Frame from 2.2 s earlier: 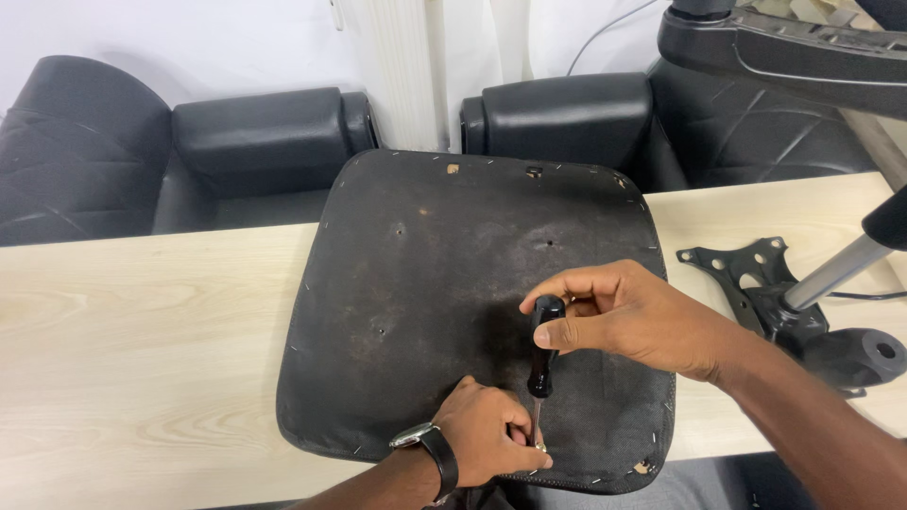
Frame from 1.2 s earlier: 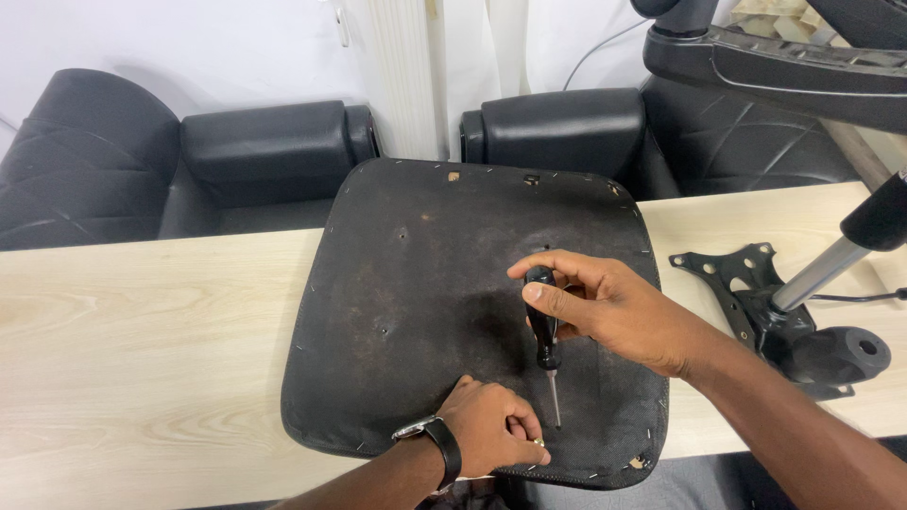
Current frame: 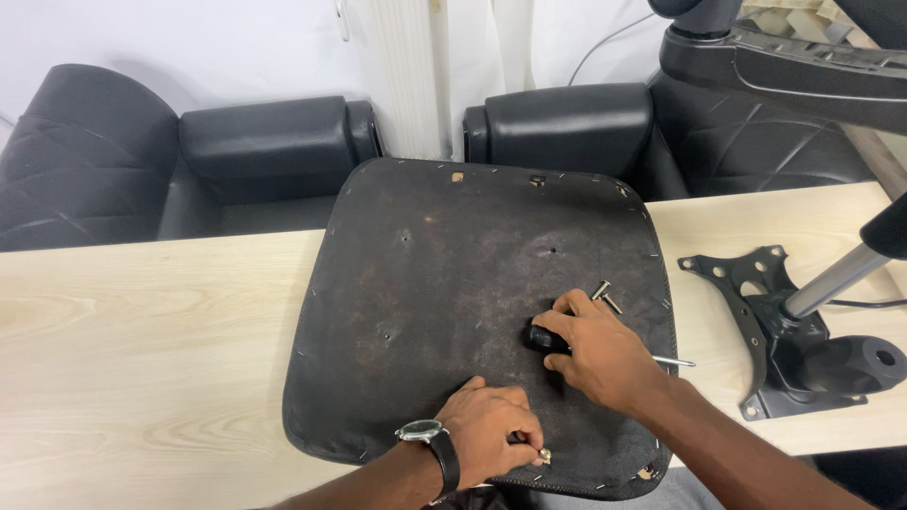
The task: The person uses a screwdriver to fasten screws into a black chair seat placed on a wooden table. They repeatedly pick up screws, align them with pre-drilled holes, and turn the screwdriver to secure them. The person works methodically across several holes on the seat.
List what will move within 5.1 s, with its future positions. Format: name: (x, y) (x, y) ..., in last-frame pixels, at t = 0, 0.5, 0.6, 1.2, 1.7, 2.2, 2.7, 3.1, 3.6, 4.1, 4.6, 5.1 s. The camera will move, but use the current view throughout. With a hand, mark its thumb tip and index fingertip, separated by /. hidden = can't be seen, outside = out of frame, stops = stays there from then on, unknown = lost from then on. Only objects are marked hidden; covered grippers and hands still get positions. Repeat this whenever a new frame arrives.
black-handled screwdriver: (602, 348) (600, 347) (601, 346) (600, 342) (590, 340) (571, 319) (553, 349) (550, 361) (549, 370) (546, 374) (548, 378) (544, 384)
right hand: (548, 365)/(536, 321) (545, 365)/(533, 319) (547, 363)/(534, 317) (547, 356)/(533, 313) (544, 325)/(564, 301) (566, 290)/(560, 281) (545, 318)/(542, 314) (537, 334)/(539, 329) (534, 346)/(533, 326) (528, 351)/(531, 339) (544, 365)/(527, 320) (535, 372)/(516, 322)

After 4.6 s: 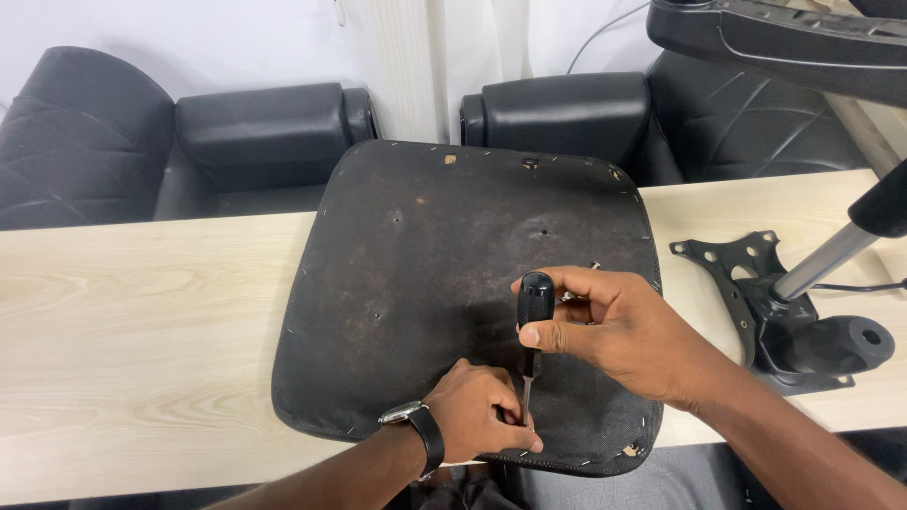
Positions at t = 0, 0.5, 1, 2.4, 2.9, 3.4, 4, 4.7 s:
black-handled screwdriver: (531, 351) (527, 356) (532, 357) (545, 368) (539, 361) (547, 364) (544, 370) (541, 372)
left hand: (540, 451)/(515, 444) (540, 449)/(518, 444) (536, 445)/(518, 443) (531, 437)/(516, 433) (530, 439)/(518, 434) (537, 437)/(521, 433) (532, 434)/(518, 432) (528, 436)/(515, 434)
right hand: (526, 337)/(512, 295) (518, 343)/(501, 297) (522, 342)/(510, 299) (519, 368)/(527, 358) (514, 345)/(537, 332) (523, 332)/(545, 330) (564, 378)/(530, 363) (543, 356)/(534, 345)

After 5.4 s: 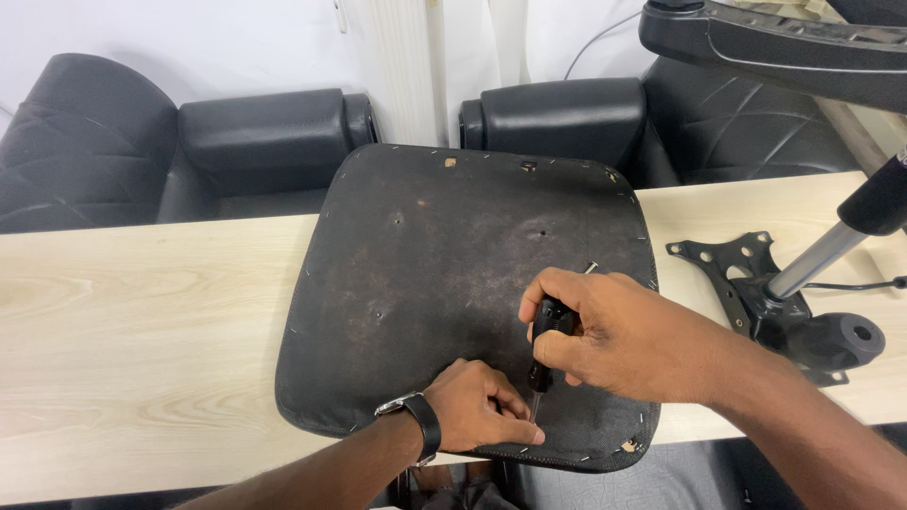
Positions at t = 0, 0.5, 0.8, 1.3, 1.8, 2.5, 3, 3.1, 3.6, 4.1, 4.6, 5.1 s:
right hand: (541, 347)/(538, 337) (540, 329)/(536, 323) (541, 335)/(537, 325) (513, 333)/(565, 333) (538, 353)/(546, 336) (525, 334)/(543, 315) (540, 342)/(553, 325) (543, 342)/(556, 325) (539, 337)/(554, 323) (522, 327)/(567, 334) (535, 335)/(550, 329) (514, 330)/(580, 345)

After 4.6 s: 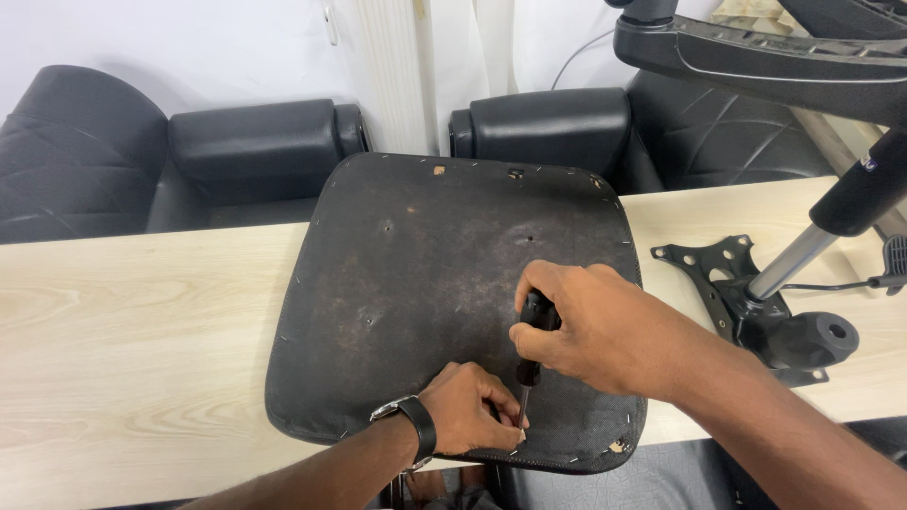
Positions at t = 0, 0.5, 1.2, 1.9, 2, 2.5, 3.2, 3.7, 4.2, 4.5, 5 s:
black-handled screwdriver: (531, 357) (537, 357) (542, 382) (542, 393) (544, 391) (542, 384) (543, 386) (560, 381) (546, 383) (552, 378) (554, 380)
right hand: (526, 337)/(540, 331) (505, 332)/(569, 346) (578, 400)/(554, 385) (551, 419)/(516, 413) (578, 412)/(552, 409) (524, 409)/(512, 385) (563, 415)/(596, 422) (544, 397)/(596, 391) (560, 403)/(544, 397) (534, 390)/(580, 376) (564, 394)/(516, 362)

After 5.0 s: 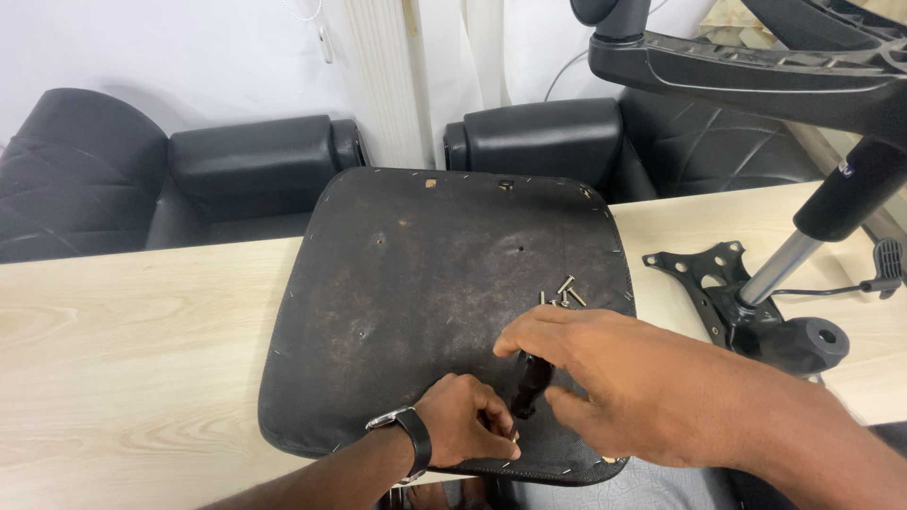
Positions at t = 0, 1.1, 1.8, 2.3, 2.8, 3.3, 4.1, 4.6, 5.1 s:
right hand: (541, 400)/(497, 369) (549, 395)/(543, 385) (580, 409)/(545, 394) (535, 358)/(602, 375) (567, 392)/(552, 377) (515, 362)/(530, 334) (523, 350)/(574, 360) (563, 393)/(525, 369) (521, 367)/(568, 355)

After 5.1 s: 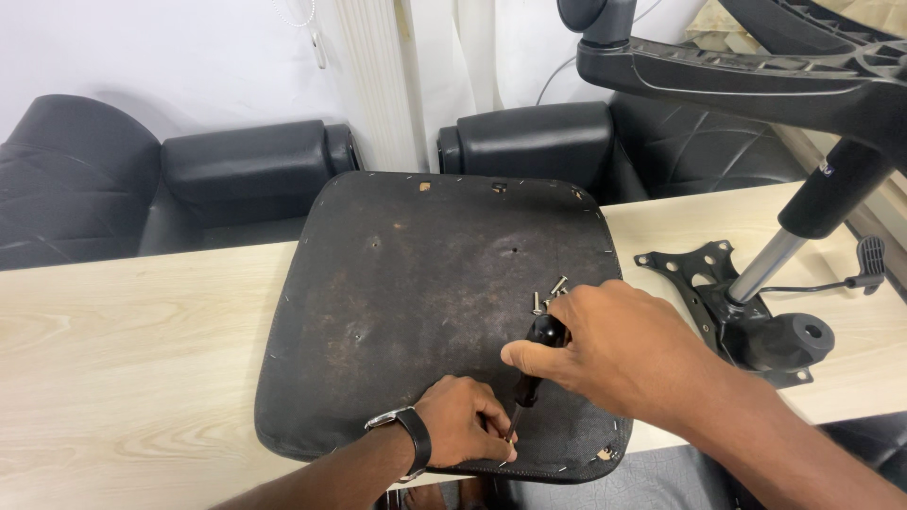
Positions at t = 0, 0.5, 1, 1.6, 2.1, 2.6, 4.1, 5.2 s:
black-handled screwdriver: (534, 368) (527, 372) (533, 384) (534, 378) (531, 378) (535, 379) (518, 381) (528, 374)
right hand: (517, 366)/(564, 353) (540, 386)/(525, 352) (516, 388)/(582, 380) (537, 370)/(564, 380) (521, 366)/(550, 364) (536, 376)/(563, 379) (510, 374)/(508, 361) (507, 367)/(493, 319)

